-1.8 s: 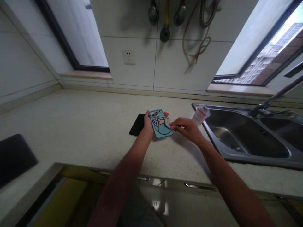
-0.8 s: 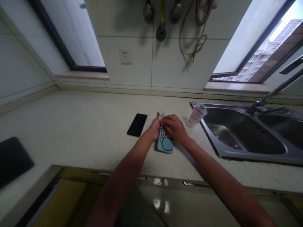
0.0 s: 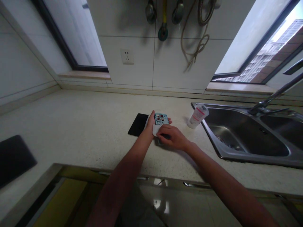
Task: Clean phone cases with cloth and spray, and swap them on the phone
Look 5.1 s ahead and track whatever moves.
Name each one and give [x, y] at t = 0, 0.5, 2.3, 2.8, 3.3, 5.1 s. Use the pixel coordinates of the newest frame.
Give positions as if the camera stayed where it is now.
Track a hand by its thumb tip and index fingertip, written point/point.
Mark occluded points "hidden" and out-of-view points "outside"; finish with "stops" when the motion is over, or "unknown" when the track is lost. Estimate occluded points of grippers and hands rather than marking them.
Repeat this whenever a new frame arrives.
teal cartoon phone case: [161, 123] [166, 132] [165, 131] [171, 134] [174, 135] [171, 127]
small white cleaning wipe: [156, 130] hidden [164, 122] [170, 112] [169, 114] [175, 122]
left hand: [155, 112]/[167, 115] [160, 113]/[171, 115] [160, 106]/[162, 117] [164, 110]/[173, 122] [164, 115]/[169, 116] [171, 122]/[164, 112]
right hand: [159, 137]/[157, 138] [171, 122]/[169, 123] [166, 129]/[161, 126] [171, 117]/[167, 115] [173, 118]/[170, 119] [174, 117]/[177, 123]

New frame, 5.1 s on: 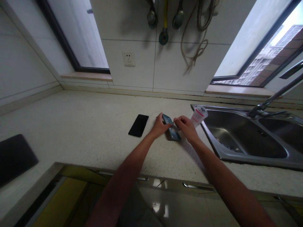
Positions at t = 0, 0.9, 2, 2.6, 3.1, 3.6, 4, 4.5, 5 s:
teal cartoon phone case: [171, 127] [179, 127] stops
white smartphone with black screen: [139, 125] [141, 125] [161, 132] [160, 130] [159, 128] [161, 130] [158, 124] [155, 124] [159, 122]
small white cleaning wipe: [175, 123] hidden [176, 120] [159, 122] [163, 119] [165, 117] [153, 128] [159, 125] [156, 123]
left hand: [171, 123]/[165, 113] [146, 125]/[139, 120] [153, 113]/[167, 118] [150, 114]/[165, 117] [147, 112]/[162, 114] [150, 113]/[165, 115] [143, 111]/[160, 112] [143, 113]/[158, 112] [145, 115]/[162, 114]
right hand: [174, 118]/[177, 124] [174, 120]/[173, 121] [174, 118]/[177, 115] [159, 134]/[151, 130] [162, 130]/[155, 125] [157, 132]/[156, 120] [152, 145]/[147, 136] [157, 139]/[152, 134] [154, 136]/[149, 130]

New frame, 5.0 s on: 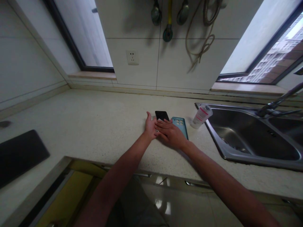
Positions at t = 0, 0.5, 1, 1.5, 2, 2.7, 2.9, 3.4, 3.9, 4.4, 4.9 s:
white smartphone with black screen: [162, 120] [169, 135] [168, 127] [159, 121] [153, 117] [158, 120] [160, 116] [157, 119] [168, 128] [168, 129] [161, 121]
small white cleaning wipe: [159, 121] [166, 118] [173, 115] [164, 121] [161, 125] [168, 121] [171, 119] [167, 121] [166, 119] [162, 123] [154, 137]
left hand: [148, 113]/[165, 112] [153, 112]/[173, 115] [155, 112]/[170, 112] [146, 110]/[160, 110] [141, 111]/[150, 107] [152, 110]/[152, 111] [151, 108]/[156, 107] [143, 109]/[158, 108] [155, 112]/[172, 113] [155, 112]/[172, 116] [146, 110]/[166, 110]
right hand: [157, 134]/[152, 128] [167, 121]/[163, 117] [172, 117]/[170, 112] [165, 124]/[161, 119] [161, 128]/[157, 126] [162, 130]/[158, 122] [170, 121]/[168, 117] [167, 121]/[165, 122] [166, 122]/[165, 120] [164, 126]/[162, 124] [158, 140]/[156, 139]

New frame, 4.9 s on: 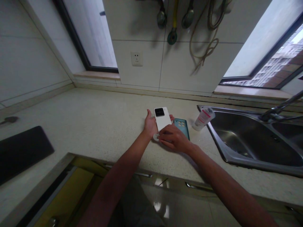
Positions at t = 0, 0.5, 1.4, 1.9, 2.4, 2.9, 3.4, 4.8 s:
white smartphone with black screen: [163, 122] [164, 125] [167, 133] [166, 130] [167, 132] [166, 129] [166, 127] [161, 123]
small white cleaning wipe: [156, 137] [168, 122] [162, 122] [172, 117] [162, 123] [165, 124] [176, 118] hidden
left hand: [148, 110]/[168, 111] [151, 110]/[170, 112] [158, 112]/[172, 116] [156, 111]/[174, 116] [158, 112]/[172, 116] [155, 111]/[171, 116] [154, 110]/[172, 115] [160, 110]/[159, 115]
right hand: [160, 140]/[158, 139] [171, 124]/[169, 124] [166, 129]/[162, 127] [177, 121]/[174, 120] [166, 128]/[161, 126] [170, 127]/[166, 126] [181, 119]/[178, 119] [183, 125]/[187, 127]

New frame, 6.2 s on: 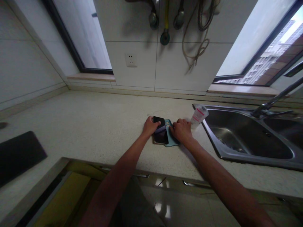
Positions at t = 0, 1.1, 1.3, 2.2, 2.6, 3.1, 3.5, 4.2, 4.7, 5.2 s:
teal cartoon phone case: [171, 133] [164, 127] [158, 127] [156, 128] [157, 128] [159, 125] [155, 121] [150, 125] [149, 127] [148, 128]
white smartphone with black screen: [160, 131] [157, 125] [157, 126] [156, 126] [157, 127] [159, 124] [155, 120] [150, 124] [149, 126] [148, 127]
left hand: [161, 123]/[156, 119] [158, 116]/[155, 113] [160, 116]/[155, 110] [154, 110]/[156, 116] [155, 110]/[156, 116] [160, 116]/[159, 116] [152, 114]/[151, 114] [149, 116]/[150, 117] [159, 123]/[149, 115] [155, 124]/[145, 119]
right hand: [171, 126]/[173, 128] [165, 124]/[165, 121] [164, 123]/[162, 123] [157, 129]/[159, 123] [158, 129]/[159, 125] [161, 123]/[163, 121] [157, 134]/[160, 125] [155, 131]/[158, 134] [155, 134]/[155, 136] [157, 133]/[155, 132]

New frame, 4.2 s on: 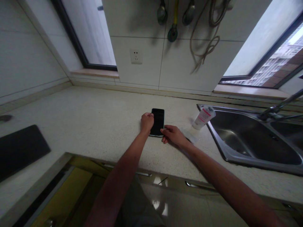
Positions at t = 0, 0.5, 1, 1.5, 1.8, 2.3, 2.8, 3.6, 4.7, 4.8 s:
small white cleaning wipe: hidden [161, 132] [161, 132] [161, 132] [161, 137] hidden hidden [210, 112] hidden hidden
left hand: [153, 114]/[154, 116] [162, 122]/[152, 114] [158, 123]/[149, 117] [156, 115]/[148, 115] [166, 120]/[158, 127] [178, 130]/[174, 134] [177, 129]/[172, 135] [166, 119]/[162, 127] [163, 123]/[152, 115] [163, 121]/[152, 113]
right hand: [159, 130]/[161, 133] [158, 133]/[158, 135] [160, 132]/[158, 131] [160, 130]/[159, 132] [162, 135]/[169, 141] [166, 137]/[168, 141] [165, 134]/[169, 141] [204, 109]/[213, 109] [165, 132]/[160, 128] [164, 132]/[160, 124]

